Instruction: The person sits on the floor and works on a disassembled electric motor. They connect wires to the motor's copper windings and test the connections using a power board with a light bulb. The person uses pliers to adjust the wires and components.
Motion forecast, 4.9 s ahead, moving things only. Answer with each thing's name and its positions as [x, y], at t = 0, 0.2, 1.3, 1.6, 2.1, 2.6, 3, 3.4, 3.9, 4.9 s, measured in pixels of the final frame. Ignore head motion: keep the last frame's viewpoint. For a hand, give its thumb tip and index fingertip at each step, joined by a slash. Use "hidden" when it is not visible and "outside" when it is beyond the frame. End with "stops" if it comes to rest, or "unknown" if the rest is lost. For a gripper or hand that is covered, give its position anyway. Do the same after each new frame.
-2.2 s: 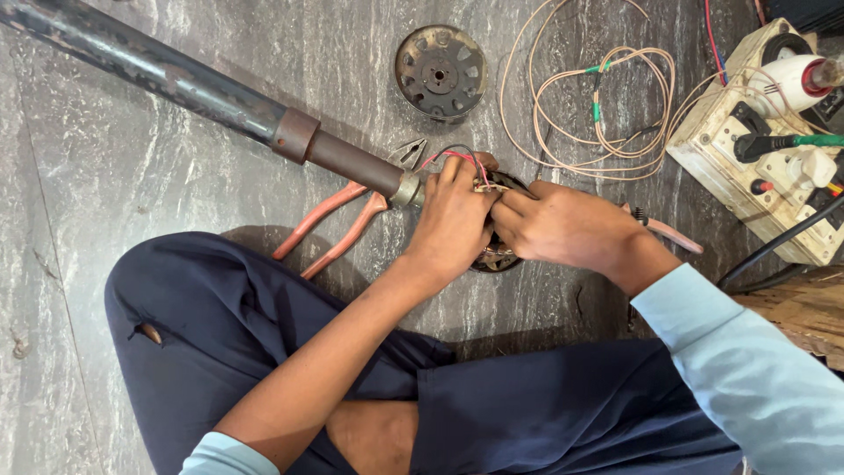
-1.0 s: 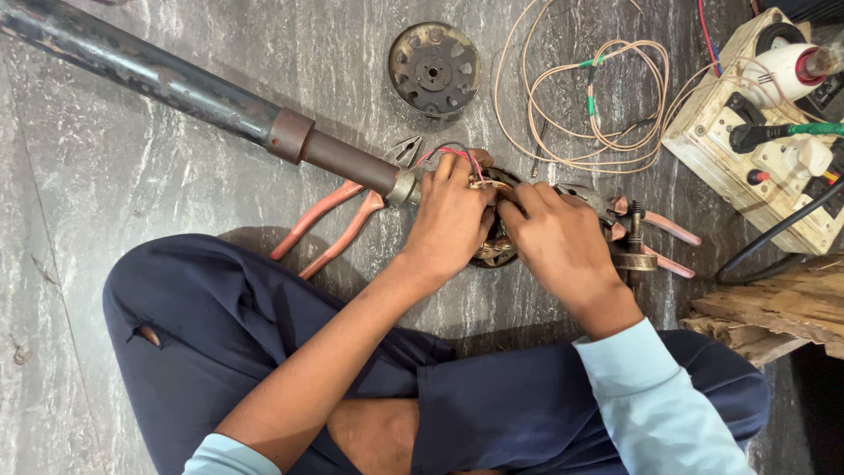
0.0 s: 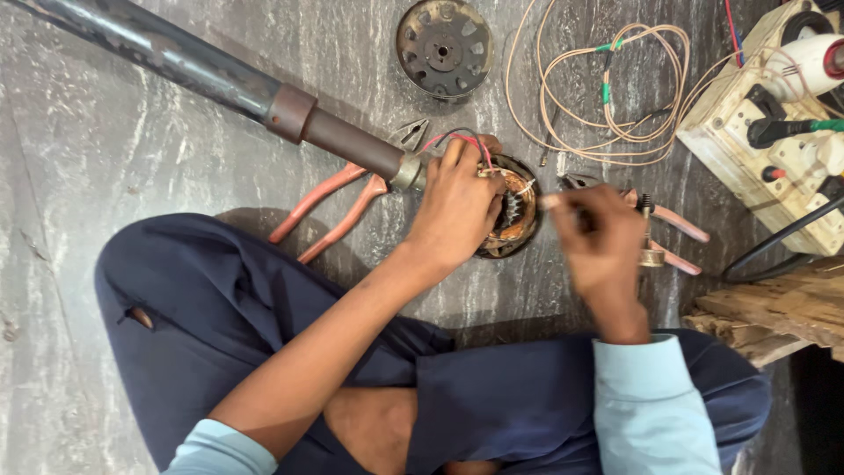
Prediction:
left hand: [491, 206]/[494, 194] [490, 204]/[497, 188] [493, 206]/[503, 190] [491, 201]/[498, 187] [493, 202]/[497, 189] [494, 205]/[500, 191] [495, 204]/[500, 189] [495, 203]/[496, 194] [493, 202]/[495, 192] [493, 191]/[498, 165]
right hand: [551, 197]/[556, 195] [512, 215]/[522, 198] [515, 204]/[524, 205] [519, 207]/[521, 203] [513, 213]/[522, 195] [517, 209]/[522, 200] [520, 214]/[523, 205] [515, 210]/[528, 196] [518, 201]/[524, 202] [513, 202]/[519, 194]

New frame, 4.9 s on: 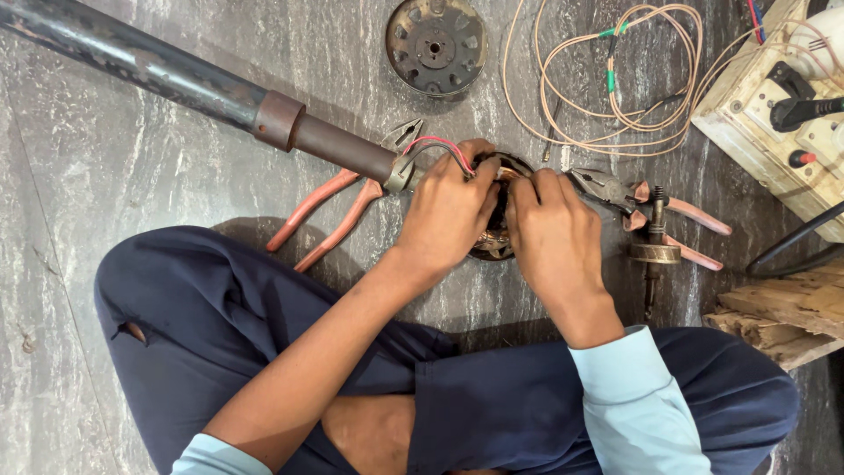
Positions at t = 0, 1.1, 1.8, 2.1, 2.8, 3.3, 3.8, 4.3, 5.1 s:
left hand: [491, 190]/[496, 162] [482, 191]/[492, 159] [478, 189]/[487, 162] [474, 189]/[481, 165] [476, 194]/[480, 173] [485, 190]/[481, 170] [493, 186]/[487, 166] [500, 198]/[508, 152] [478, 228]/[486, 211]
right hand: [513, 200]/[518, 192] [509, 206]/[518, 199] [506, 196]/[533, 162] [510, 194]/[524, 175] [515, 191]/[523, 174] [510, 192]/[517, 170] [508, 200]/[516, 166] [568, 197]/[570, 185] [538, 243]/[511, 219]

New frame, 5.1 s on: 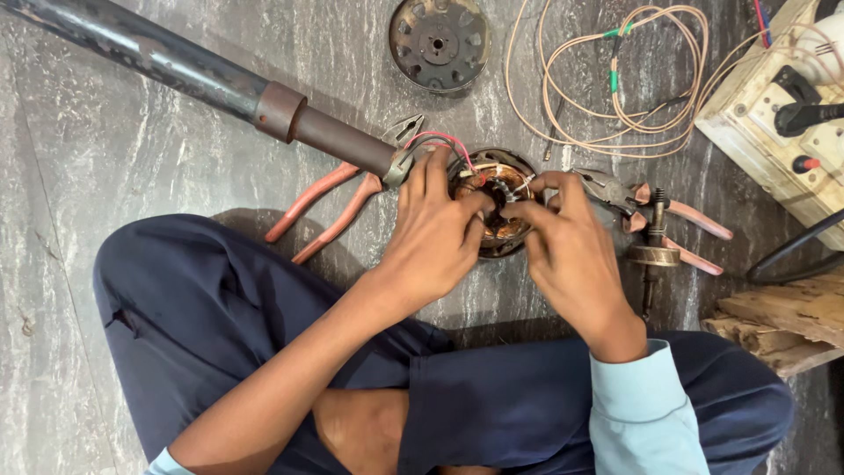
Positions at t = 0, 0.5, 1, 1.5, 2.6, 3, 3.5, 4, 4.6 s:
left hand: [478, 220]/[487, 204] [484, 224]/[487, 209] [486, 224]/[490, 214] [488, 217]/[490, 215] stops
right hand: [538, 236]/[511, 211] [544, 239]/[505, 201] [547, 240]/[505, 209] [511, 250]/[525, 243] [498, 261]/[511, 259] [508, 272]/[520, 272] [542, 318]/[542, 312] [498, 279]/[516, 268] [500, 267]/[505, 251]

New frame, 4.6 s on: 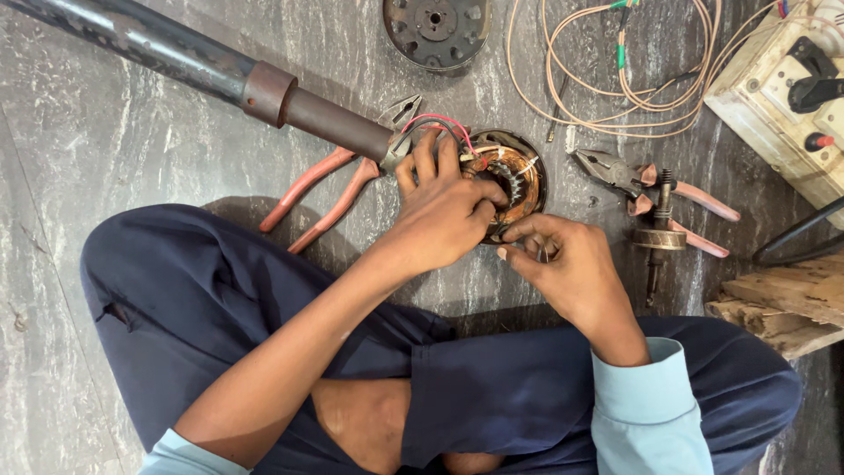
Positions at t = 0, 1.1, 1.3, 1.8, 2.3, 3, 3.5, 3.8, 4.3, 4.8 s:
left hand: [486, 208]/[500, 202] [486, 206]/[499, 200] [485, 207]/[499, 201] [484, 207]/[502, 198] [487, 220]/[502, 204] [510, 236]/[493, 211] [509, 235]/[504, 217] [525, 247]/[525, 233] [233, 35]/[248, 41] outside/[371, 13]
right hand: [505, 253]/[510, 236] [492, 233]/[501, 236] [499, 243]/[504, 240] [526, 308]/[531, 309] [522, 257]/[525, 234] [573, 228]/[571, 221] [606, 202]/[604, 199] [555, 126]/[554, 125] [491, 139]/[490, 133] [477, 144]/[498, 132]

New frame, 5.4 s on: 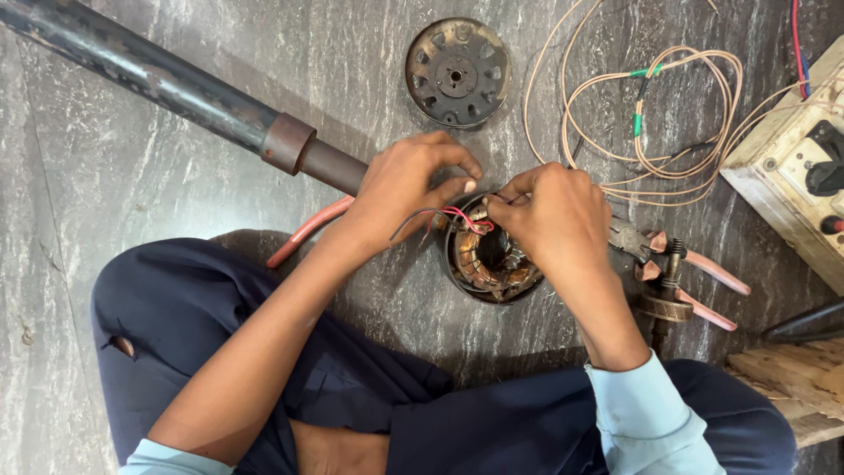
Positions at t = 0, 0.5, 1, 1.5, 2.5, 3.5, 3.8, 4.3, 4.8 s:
left hand: [468, 187]/[474, 173] [478, 190]/[476, 168] [476, 217]/[495, 195] [481, 214]/[485, 204] [490, 205]/[486, 187] [494, 206]/[497, 200] [493, 211]/[495, 201] [492, 210]/[500, 202] [505, 206]/[494, 207]
right hand: [492, 207]/[506, 199] [500, 204]/[512, 198] [517, 213]/[510, 201] [518, 216]/[508, 202] [509, 214]/[509, 203] [521, 201]/[520, 198] [514, 205]/[514, 200] stops

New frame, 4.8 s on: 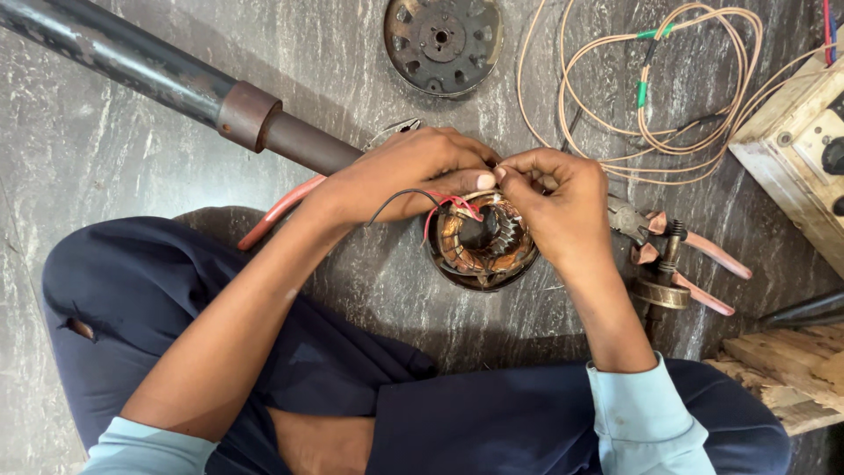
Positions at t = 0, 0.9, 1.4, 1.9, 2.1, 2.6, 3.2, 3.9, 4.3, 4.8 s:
motor stator with copper windings: [483, 237] [478, 231] [479, 231] [480, 230] [479, 231] [473, 217] stops
left hand: [491, 181]/[482, 182] [496, 172]/[480, 172] [494, 169]/[484, 165] [492, 169]/[485, 163] [491, 170]/[486, 161] [495, 169]/[493, 157] [489, 167]/[489, 157] [476, 105]/[483, 100] [445, 50]/[459, 63] outside
right hand: [504, 173]/[500, 172] [504, 225]/[518, 188] [497, 206]/[514, 189] [502, 218]/[512, 184] [503, 216]/[512, 184] [559, 196]/[562, 171] [529, 285]/[523, 271] [577, 246]/[563, 238] [668, 160]/[657, 157] outside

